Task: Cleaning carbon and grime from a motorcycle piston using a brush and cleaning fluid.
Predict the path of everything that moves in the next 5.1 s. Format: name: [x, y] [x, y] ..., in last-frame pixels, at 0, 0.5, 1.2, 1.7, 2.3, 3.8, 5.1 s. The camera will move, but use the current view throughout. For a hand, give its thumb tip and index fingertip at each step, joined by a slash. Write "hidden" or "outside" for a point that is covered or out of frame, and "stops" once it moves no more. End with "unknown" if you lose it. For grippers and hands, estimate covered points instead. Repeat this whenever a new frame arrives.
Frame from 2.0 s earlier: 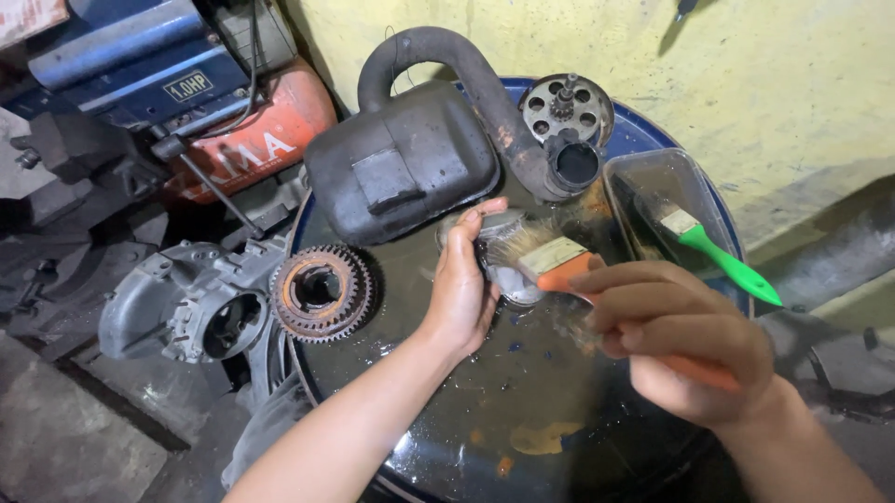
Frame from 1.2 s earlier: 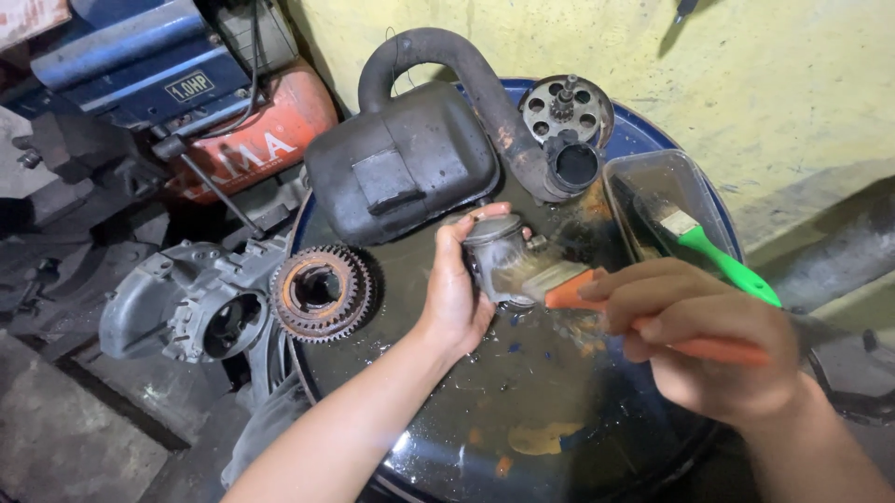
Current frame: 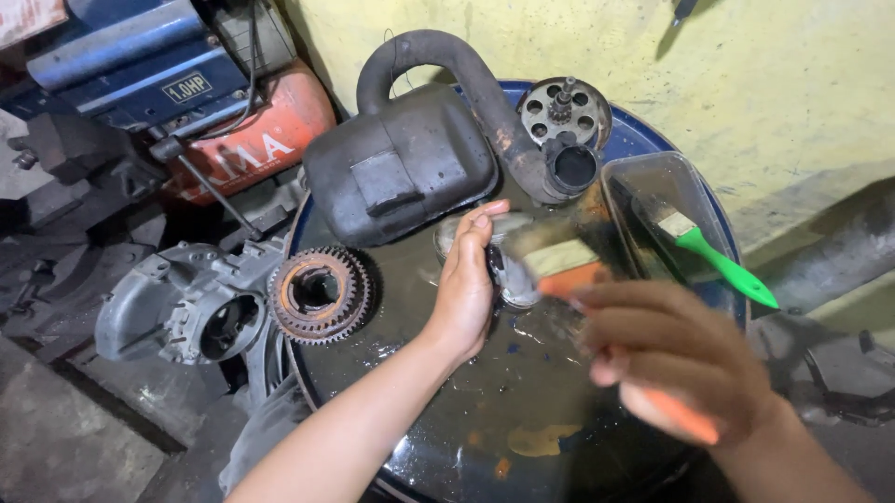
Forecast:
orange-handled paintbrush: [593, 292] [603, 277] [653, 239] [737, 171] [736, 164] [634, 228] [641, 234]
left hand: [480, 224]/[507, 209] [474, 226]/[510, 213] [475, 223]/[511, 210] [480, 224]/[510, 210] [478, 224]/[510, 211] [476, 221]/[497, 219] [452, 223]/[522, 223]
right hand: [586, 379]/[596, 361] [607, 344]/[621, 328] [672, 292]/[674, 290] [755, 167]/[787, 144] [759, 152]/[783, 138] [682, 211]/[706, 191] [690, 199]/[713, 187]

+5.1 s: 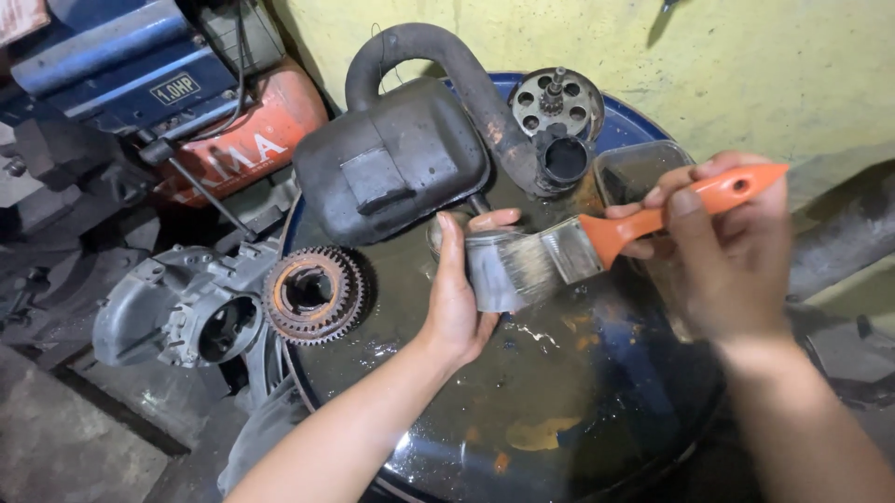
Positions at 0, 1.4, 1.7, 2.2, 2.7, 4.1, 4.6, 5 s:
grey metal piston: [496, 270] [502, 260] [502, 256] [494, 254] [489, 244] [506, 253] [497, 250] [492, 249]
orange-handled paintbrush: [632, 226] [589, 317] [614, 282] [627, 301] [676, 244] [596, 297] [640, 297] [577, 318]
left hand: [442, 219]/[513, 218] [454, 213]/[506, 212] [454, 212]/[503, 209] [454, 219]/[483, 208] [488, 223]/[484, 219] [498, 234]/[499, 218] [472, 225]/[483, 209] [467, 224]/[479, 205]
right hand: [681, 189]/[704, 176] [626, 343]/[630, 339] [645, 334]/[667, 335] [731, 324]/[698, 300] [762, 218]/[808, 225] [628, 364]/[625, 361] [679, 343]/[703, 341] [659, 361]/[624, 372]

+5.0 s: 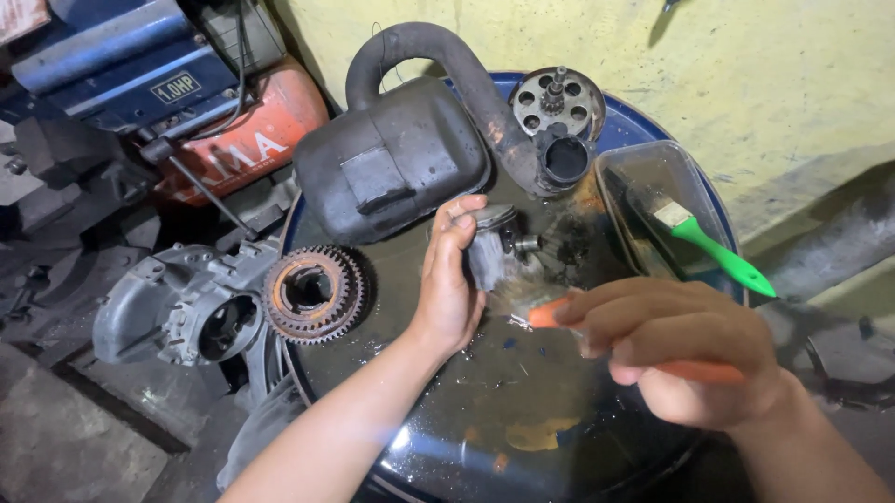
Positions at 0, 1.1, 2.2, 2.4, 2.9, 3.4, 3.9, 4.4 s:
grey metal piston: [492, 249] [491, 244] [511, 263] [514, 267] [512, 268] [517, 271] [512, 272] [519, 266]
orange-handled paintbrush: [576, 319] [735, 149] [789, 136] [774, 143] [608, 235] [632, 230] [622, 243] [661, 207]
left hand: [467, 223]/[480, 205] [522, 259]/[487, 207] [553, 290]/[522, 227] [555, 291]/[526, 234] [554, 287]/[531, 224] [544, 296]/[519, 205] [546, 297]/[506, 196] [546, 284]/[506, 231]
right hand: [659, 362]/[624, 372] [748, 148]/[776, 130] [848, 125]/[887, 113] [852, 126]/[878, 113] [651, 217]/[674, 192] [668, 224]/[710, 191] [663, 245]/[704, 211] [727, 189]/[751, 170]

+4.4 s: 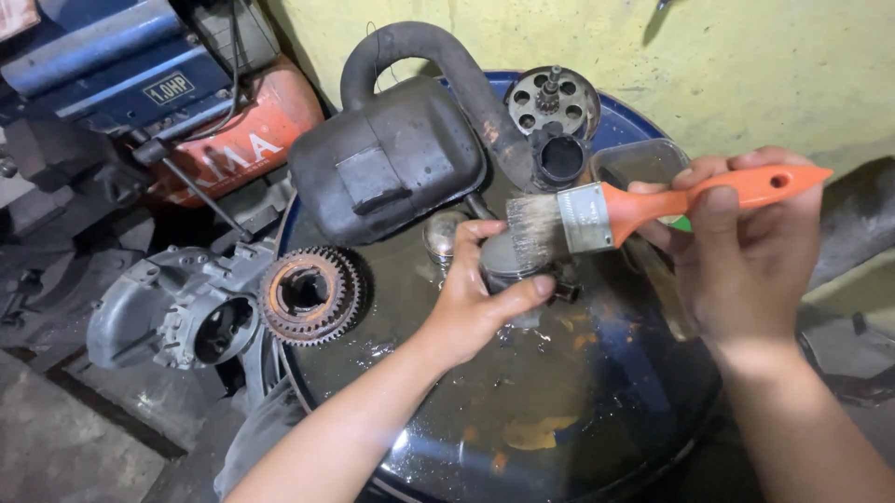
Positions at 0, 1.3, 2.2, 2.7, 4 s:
grey metal piston: [515, 265] [490, 239] [504, 253] [494, 249] [494, 248]
orange-handled paintbrush: [654, 205] [640, 205] [641, 209] [637, 209] [625, 218]
left hand: [541, 283]/[501, 231] [432, 212]/[511, 219] [433, 246]/[517, 200] [445, 217]/[484, 196] [444, 215]/[484, 193]
right hand: [719, 187]/[742, 168] [687, 200]/[729, 191] [699, 198]/[729, 180] [695, 195]/[717, 181] [672, 194]/[692, 184]

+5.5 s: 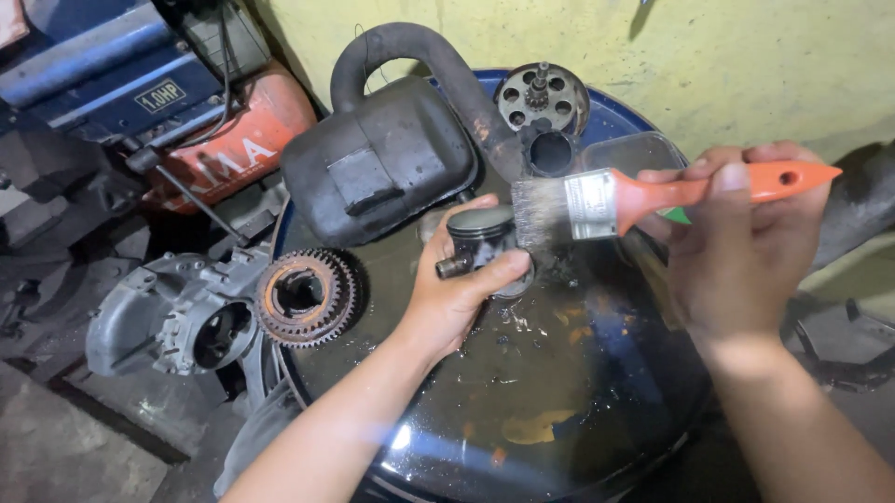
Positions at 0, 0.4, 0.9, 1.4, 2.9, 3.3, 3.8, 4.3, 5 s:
grey metal piston: [485, 242] [497, 242] [511, 255] [510, 262] [489, 251] [497, 237] [494, 237] [485, 236] [482, 236]
orange-handled paintbrush: [664, 196] [665, 196] [635, 203] [622, 211] [672, 190] [667, 190] [654, 195] [628, 208] [655, 193]
left hand: [519, 262]/[493, 204] [543, 277]/[498, 184] [556, 292]/[517, 219] [554, 298]/[519, 222] [420, 205]/[504, 203] [460, 219]/[475, 170] [468, 221]/[498, 202] [471, 216]/[483, 188] [509, 260]/[453, 209]
right hand: [726, 167]/[755, 160] [742, 170]/[755, 164] [696, 176]/[707, 168] [682, 186]/[687, 167] [751, 163]/[756, 142] [742, 164]/[748, 143] [728, 169]/[729, 149] [694, 177]/[696, 160] [730, 167]/[734, 148]

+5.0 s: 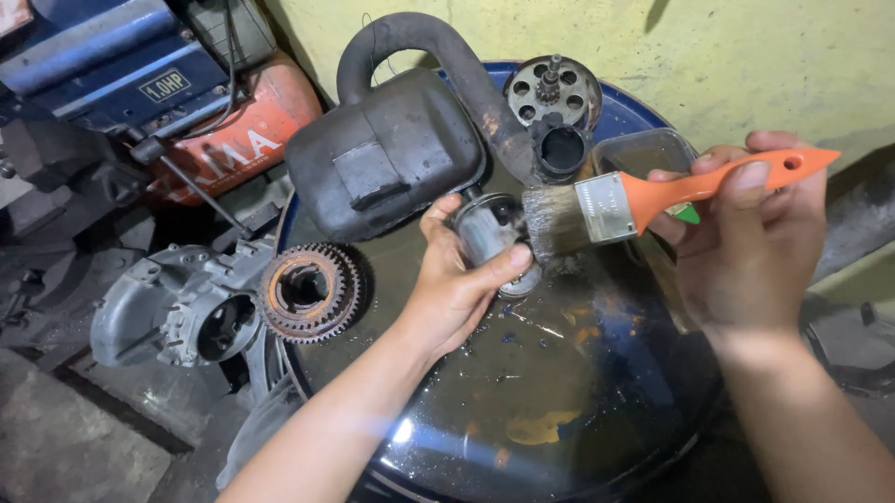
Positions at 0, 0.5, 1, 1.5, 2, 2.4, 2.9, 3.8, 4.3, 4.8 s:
grey metal piston: [489, 233] [479, 223] [502, 250] [500, 248] [505, 253] [507, 254] [508, 258] stops
orange-handled paintbrush: [671, 191] [683, 189] [680, 190] [678, 191] [632, 223] [625, 243] [654, 227] [650, 244] [630, 262] [637, 256]
left hand: [517, 259]/[461, 206] [512, 237]/[468, 172] [548, 283]/[475, 207] [549, 277]/[484, 183] [553, 290]/[496, 200] [549, 293]/[492, 210] [551, 287]/[484, 218] [556, 289]/[478, 219] [550, 303]/[484, 222] [547, 296]/[479, 218]
right hand: [752, 165]/[755, 145] [766, 161]/[764, 142] [763, 161]/[761, 142] [757, 168]/[762, 143] [695, 195]/[701, 173] [673, 232]/[709, 201] [712, 228]/[760, 191] [693, 251]/[751, 224] [682, 264]/[726, 229] [683, 263]/[737, 223]

